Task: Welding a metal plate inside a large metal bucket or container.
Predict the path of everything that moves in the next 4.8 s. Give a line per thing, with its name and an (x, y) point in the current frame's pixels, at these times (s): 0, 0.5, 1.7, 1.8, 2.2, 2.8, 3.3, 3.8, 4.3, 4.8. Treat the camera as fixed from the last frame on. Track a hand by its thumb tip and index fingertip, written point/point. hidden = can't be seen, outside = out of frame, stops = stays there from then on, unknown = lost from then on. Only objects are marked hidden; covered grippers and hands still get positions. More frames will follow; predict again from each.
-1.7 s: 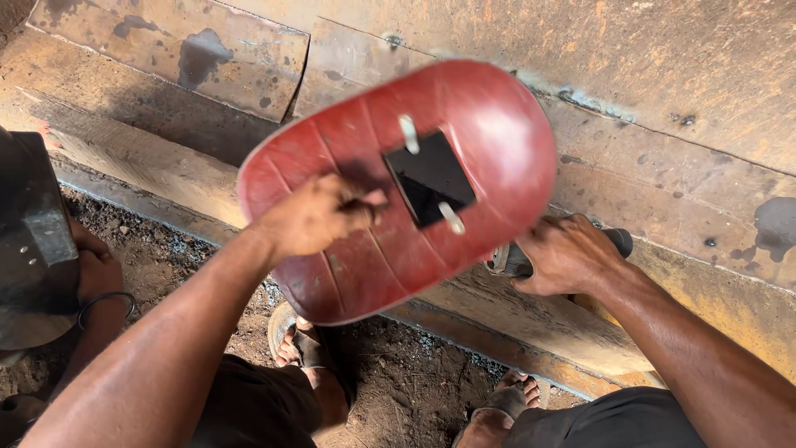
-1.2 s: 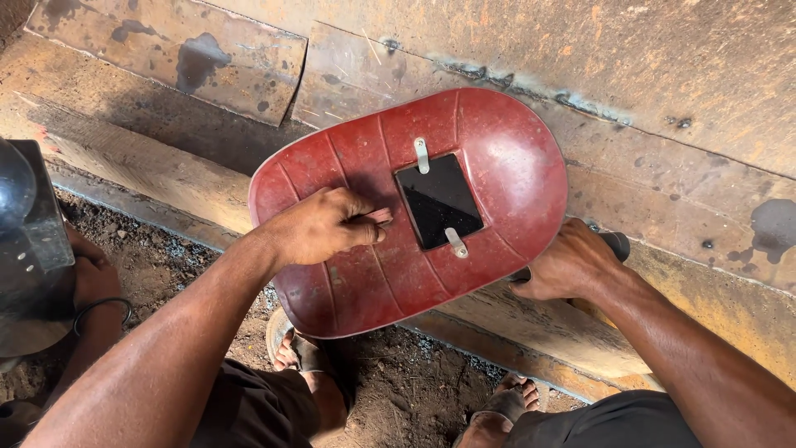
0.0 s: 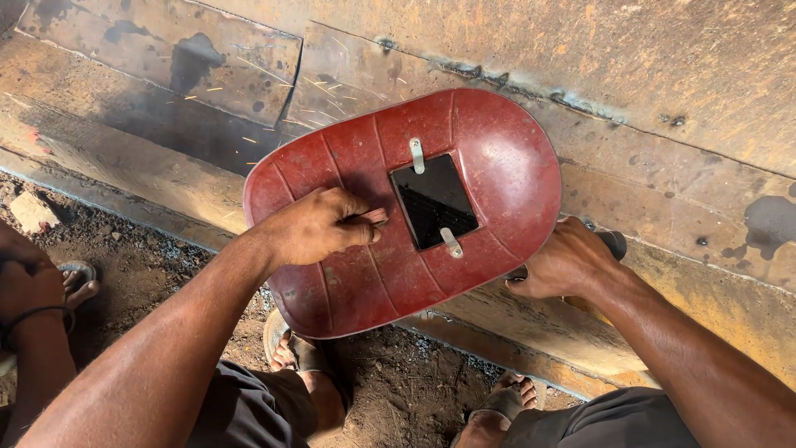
red handheld welding shield: (402, 213) (401, 213) (262, 118) (264, 118) (270, 116) (331, 135) (414, 208) (410, 208) stops
electrode holder with welding rod: (516, 273) (516, 272) (508, 250) (507, 251) (507, 250) (503, 251) (606, 244) stops
left hand: (375, 236)/(373, 221) (375, 237)/(373, 222) (282, 137)/(279, 164) (284, 137)/(279, 164) (288, 134)/(281, 166) (327, 163)/(318, 186) (385, 234)/(387, 214) (382, 234)/(383, 214) stops
right hand: (516, 289)/(510, 248) (514, 287)/(509, 246) (516, 289)/(512, 227) (515, 289)/(512, 231) (515, 287)/(511, 227) (512, 288)/(510, 231) (509, 273)/(507, 261) (515, 283)/(500, 256) stops

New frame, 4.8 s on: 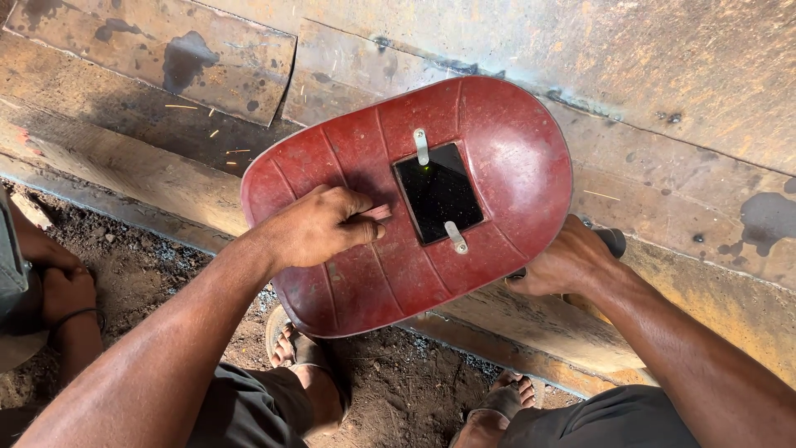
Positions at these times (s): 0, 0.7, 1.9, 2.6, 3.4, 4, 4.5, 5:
red handheld welding shield: (407, 205) (406, 206) (273, 114) (284, 109) (416, 192) (447, 242) stops
electrode holder with welding rod: (609, 243) (610, 243) (583, 229) (573, 269) (559, 272) (664, 266) (663, 263) (661, 261)
left hand: (379, 232)/(380, 214) (380, 233)/(382, 212) (294, 128)/(292, 157) (302, 121)/(294, 159) (383, 219)/(387, 211) (400, 261)/(399, 245) (404, 262)/(402, 246) (405, 262)/(411, 244)
right hand: (511, 279)/(502, 251) (512, 278)/(506, 254) (585, 277)/(601, 206) (578, 318)/(582, 250) (568, 310)/(561, 248) (548, 307)/(552, 267) (550, 304)/(549, 265) (556, 305)/(548, 265)

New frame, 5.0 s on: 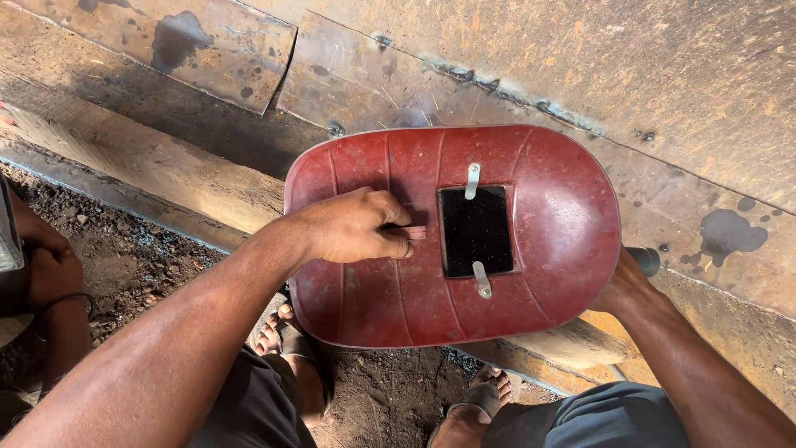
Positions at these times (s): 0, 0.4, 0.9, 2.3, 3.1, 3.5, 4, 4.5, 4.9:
red handheld welding shield: (453, 235) (402, 136) (351, 123) (454, 228) (315, 101) (292, 98) (362, 125) (459, 222) (454, 223)
electrode holder with welding rod: (643, 261) (537, 261) (541, 263) (642, 262) (540, 258) (541, 259) (539, 261) (640, 253) (634, 253)
left hand: (407, 253)/(411, 236) (395, 180)/(385, 183) (356, 138)/(337, 176) (428, 238)/(415, 234) (329, 126)/(329, 141) (302, 113)/(309, 137) (359, 145)/(334, 152) (420, 237)/(407, 221) (420, 236)/(408, 222)
right hand: (544, 300)/(537, 262) (541, 299)/(536, 235) (547, 302)/(544, 237) (531, 296)/(534, 257) (545, 294)/(540, 234) (549, 295)/(543, 234) (549, 298)/(542, 240) (524, 291)/(533, 256) (526, 293)/(531, 257)

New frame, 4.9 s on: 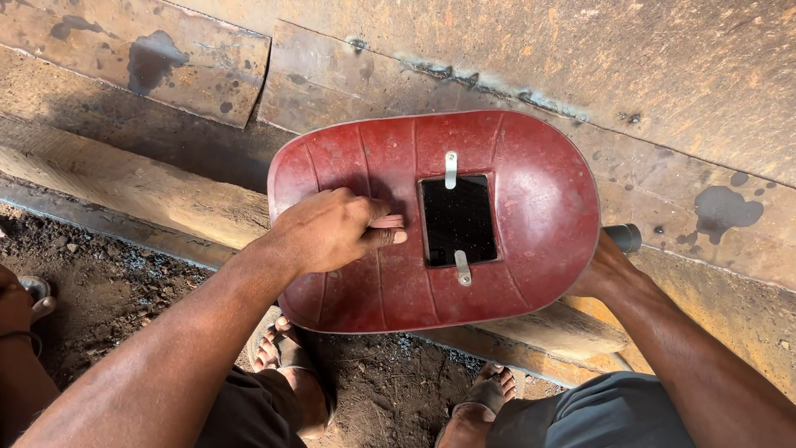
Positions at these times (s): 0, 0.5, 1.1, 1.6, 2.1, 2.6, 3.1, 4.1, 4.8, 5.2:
red handheld welding shield: (434, 223) (434, 223) (433, 223) (435, 224) (326, 120) (325, 123) (419, 185) (344, 127) (255, 120) (287, 124)
electrode holder with welding rod: (622, 238) (620, 236) (617, 234) (618, 234) (517, 249) (520, 246) (525, 260) (508, 249) (489, 242) (490, 237)
left hand: (400, 239)/(389, 226) (399, 240)/(388, 227) (399, 241)/(389, 227) (401, 241)/(391, 229) (336, 151)/(318, 160) (329, 142)/(309, 158) (391, 206)/(382, 198) (345, 169)/(333, 166) (271, 134)/(261, 162) (291, 142)/(277, 158)
right hand: (518, 286)/(521, 249) (528, 308)/(526, 276) (528, 313)/(522, 276) (526, 287)/(514, 242) (528, 286)/(517, 225) (530, 282)/(523, 223) (531, 276)/(523, 234) (518, 283)/(504, 223) (506, 274)/(488, 220) (498, 272)/(490, 217)

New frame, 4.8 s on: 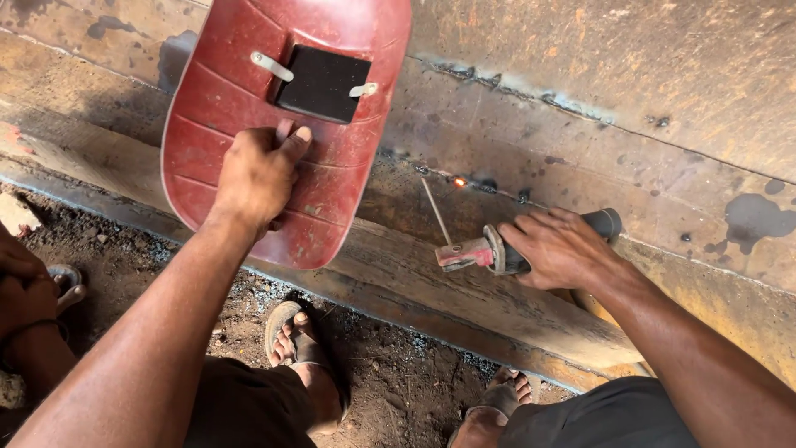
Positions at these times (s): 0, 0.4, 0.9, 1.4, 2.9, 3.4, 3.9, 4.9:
red handheld welding shield: (290, 117) (320, 122) (446, 215) (444, 215) (318, 113) (363, 131) (439, 222) (439, 217)
electrode holder with welding rod: (507, 249) (509, 244) hidden hidden (510, 244) (507, 244) (610, 229) (611, 229)
left hand: (305, 131)/(292, 158) (323, 139)/(307, 155) (403, 231)/(404, 216) (399, 234)/(394, 216) (327, 137)/(316, 148) (351, 151)/(337, 164) (398, 238)/(386, 226) (401, 234)/(389, 218)

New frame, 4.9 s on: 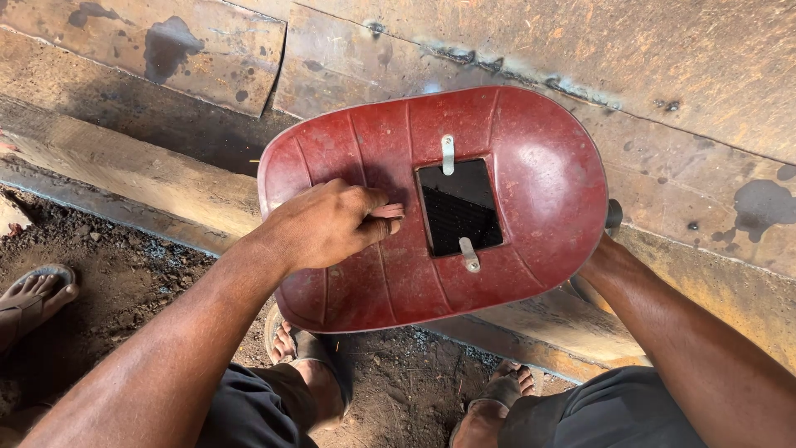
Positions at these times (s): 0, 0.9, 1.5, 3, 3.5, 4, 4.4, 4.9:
red handheld welding shield: (433, 210) (222, 111) (293, 166) (459, 209) stops
electrode holder with welding rod: (613, 214) (528, 191) (510, 218) hidden hidden hidden hidden hidden
left hand: (394, 229)/(382, 214) (253, 131)/(260, 157) (318, 182)/(324, 209) (427, 237)/(424, 229) stops
right hand: (523, 263)/(517, 207) (530, 234)/(535, 168) (522, 255)/(518, 197) (504, 224)/(501, 191) (504, 242)/(501, 202) (531, 273)/(528, 232) (538, 271)/(534, 226) (504, 257)/(494, 196)

